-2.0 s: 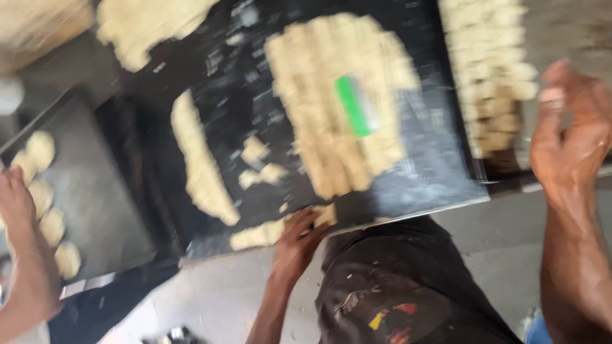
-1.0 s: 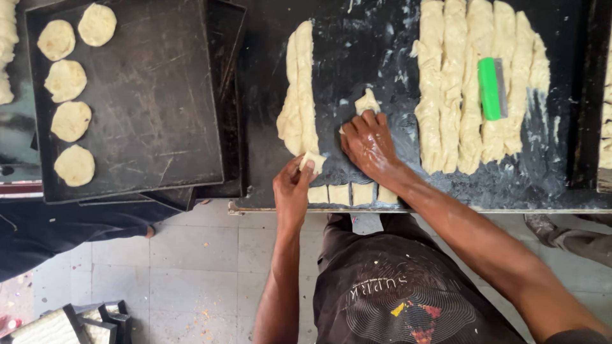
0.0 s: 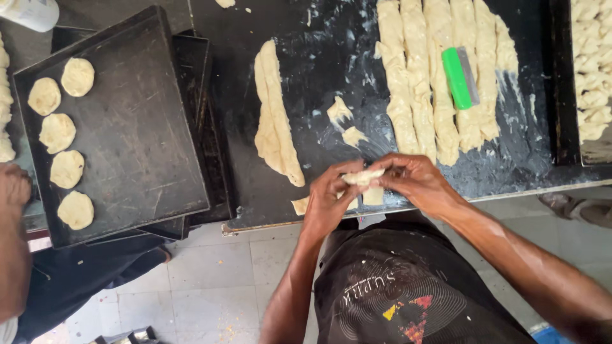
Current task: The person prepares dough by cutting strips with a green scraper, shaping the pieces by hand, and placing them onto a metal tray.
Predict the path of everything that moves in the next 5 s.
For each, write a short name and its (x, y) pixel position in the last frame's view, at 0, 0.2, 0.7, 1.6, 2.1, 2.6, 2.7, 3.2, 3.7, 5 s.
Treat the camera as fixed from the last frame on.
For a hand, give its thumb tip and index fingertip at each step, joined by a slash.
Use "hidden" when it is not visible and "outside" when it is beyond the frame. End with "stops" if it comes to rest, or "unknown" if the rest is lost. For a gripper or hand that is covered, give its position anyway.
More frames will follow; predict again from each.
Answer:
small dough piece: (362, 178) (376, 177) (462, 168) hidden hidden hidden hidden hidden hidden hidden
small dough piece: hidden hidden hidden (378, 188) (347, 184) (388, 182) (403, 183) (490, 178) outside outside
left hand: (362, 185)/(361, 166) (371, 176)/(372, 161) (446, 171)/(452, 165) (369, 209)/(375, 196) (351, 187)/(338, 165) (381, 194)/(386, 179) (401, 195)/(401, 175) (455, 191)/(478, 176) (360, 179)/(365, 167) (354, 188)/(363, 165)
right hand: (375, 181)/(369, 169) (398, 184)/(394, 183) (474, 195)/(472, 176) outside (358, 183)/(349, 169) (394, 193)/(392, 176) (412, 189)/(408, 179) (483, 188)/(482, 173) outside (369, 196)/(360, 178)

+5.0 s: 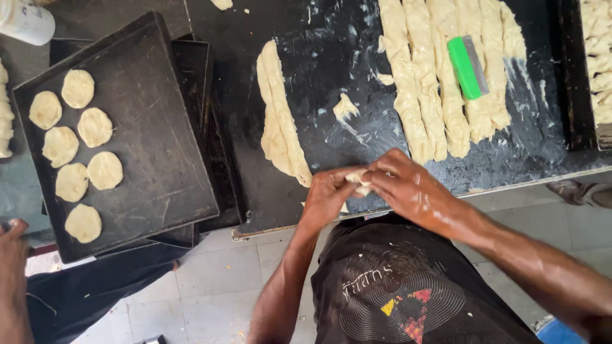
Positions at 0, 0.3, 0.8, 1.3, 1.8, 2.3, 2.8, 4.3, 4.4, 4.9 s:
small dough piece: (359, 180) (377, 171) (392, 169) (489, 183) (600, 145) (600, 145) (600, 145) (600, 145) (600, 145) hidden
small dough piece: hidden hidden (339, 208) (339, 208) (339, 208) (317, 180) (337, 172) outside outside hidden
left hand: (358, 184)/(366, 162) (367, 191)/(376, 174) (409, 177)/(401, 169) (491, 193)/(515, 184) (362, 179)/(366, 162) (310, 186)/(312, 174) (336, 179)/(332, 161) (481, 162)/(499, 148) (432, 149)/(442, 138) (299, 220)/(303, 207)
right hand: (373, 192)/(364, 174) (386, 185)/(385, 162) (442, 194)/(430, 170) (526, 191)/(528, 174) outside (404, 103)/(401, 89) (375, 164)/(371, 155) outside outside (567, 96)/(569, 90)

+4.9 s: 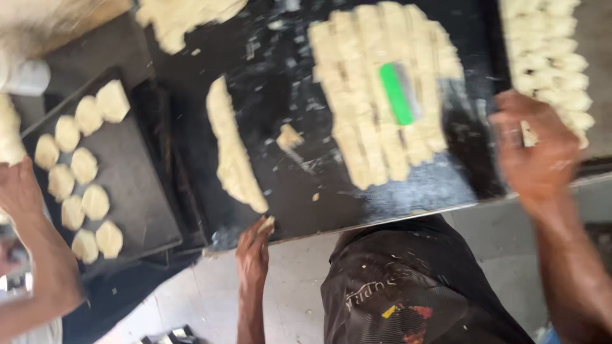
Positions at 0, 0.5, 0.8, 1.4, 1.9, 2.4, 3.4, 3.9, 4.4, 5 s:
long dough strip: (338, 105) (338, 105) (338, 105) (338, 105) (338, 105) (338, 105) (338, 105) (323, 108) (341, 134) (360, 205)
small dough piece: (269, 223) (252, 178) (291, 130) (293, 204) (292, 201) (347, 172) outside hidden hidden hidden
left hand: (265, 235)/(267, 223) (253, 185)/(248, 168) (289, 132)/(286, 119) (297, 204)/(307, 189) (293, 208)/(289, 191) (344, 178)/(352, 168) (304, 182)/(304, 172) (272, 230)/(273, 217) (288, 223)/(281, 197) (290, 221)/(296, 201)
right hand: (497, 122)/(500, 115) (274, 145)/(272, 140) (306, 167)/(297, 157) (296, 209)/(289, 199) (302, 200)/(298, 193) (364, 189)/(355, 172) outside (306, 46)/(316, 28) (326, 118)/(332, 89) (418, 235)/(395, 223)

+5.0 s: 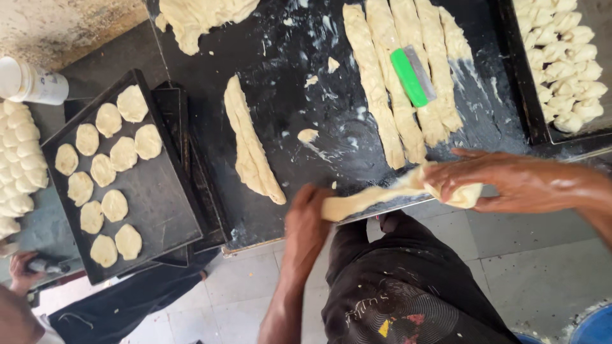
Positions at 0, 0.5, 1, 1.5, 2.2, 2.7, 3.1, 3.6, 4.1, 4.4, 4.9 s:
green dough scraper: (412, 75) (412, 75) (412, 75) (412, 75) (412, 75) (412, 75) (412, 75) (415, 57) (243, 201) (258, 199) (300, 187)
long dough strip: (397, 189) (353, 200) (376, 197) (376, 192) (377, 208) (346, 211) (354, 202) (349, 201) stops
left hand: (326, 213)/(332, 191) (415, 215)/(403, 174) (452, 224)/(429, 175) (422, 205)/(414, 173) (344, 217)/(338, 196) (284, 237)/(278, 218) (268, 239)/(258, 215) (263, 240)/(257, 220) (261, 247)/(247, 229) (263, 242)/(253, 225) (245, 261)/(242, 245)
right hand: (464, 210)/(438, 200) (445, 202)/(435, 168) (466, 193)/(456, 163) (467, 203)/(483, 150) (346, 251)/(357, 196) (283, 274)/(284, 221) (262, 280)/(261, 233) (414, 69)/(422, 58) (254, 214)/(245, 195) (260, 213)/(253, 194) (294, 199)/(291, 182)

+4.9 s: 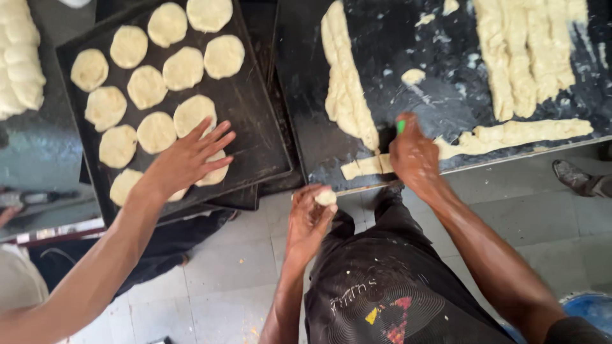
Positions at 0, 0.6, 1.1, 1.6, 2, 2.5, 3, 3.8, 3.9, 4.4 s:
green dough scraper: (401, 126) (477, 105) (523, 102) (586, 91) (601, 92) (558, 39) stops
small dough piece: (325, 197) (350, 198) (372, 192) (387, 179) (388, 170) (442, 141) (412, 149) (395, 129) (408, 125) (444, 120)
left hand: (331, 207)/(327, 189) (354, 201)/(352, 190) (378, 197)/(376, 182) (393, 183)/(389, 162) (396, 174)/(388, 156) (445, 141)/(436, 129) (419, 149)/(408, 141) (389, 127)/(388, 114) (404, 132)/(402, 108) (429, 122)/(437, 113)
right hand: (394, 139)/(401, 116) (461, 123)/(475, 98) (502, 117)/(520, 94) (561, 103)/(592, 79) (578, 102)/(600, 81) (588, 118)/(581, 104) (489, 51)/(490, 30) (413, 120)/(410, 119) (419, 123)/(416, 111) (446, 130)/(440, 112)

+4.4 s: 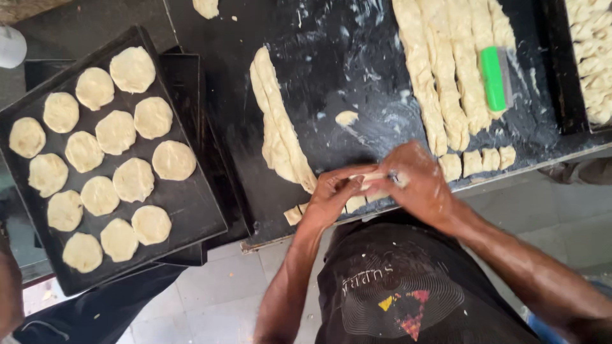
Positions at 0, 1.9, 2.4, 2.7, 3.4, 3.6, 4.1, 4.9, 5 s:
small dough piece: hidden hidden (423, 155) (418, 172) (404, 179) (409, 173) (460, 130) hidden hidden
left hand: (360, 181)/(370, 169) (459, 157)/(458, 143) (420, 157)/(427, 150) (414, 179)/(412, 157) (411, 187)/(407, 169) (405, 177)/(399, 157) (443, 142)/(444, 130) (412, 151)/(413, 138) (419, 168)/(420, 154)

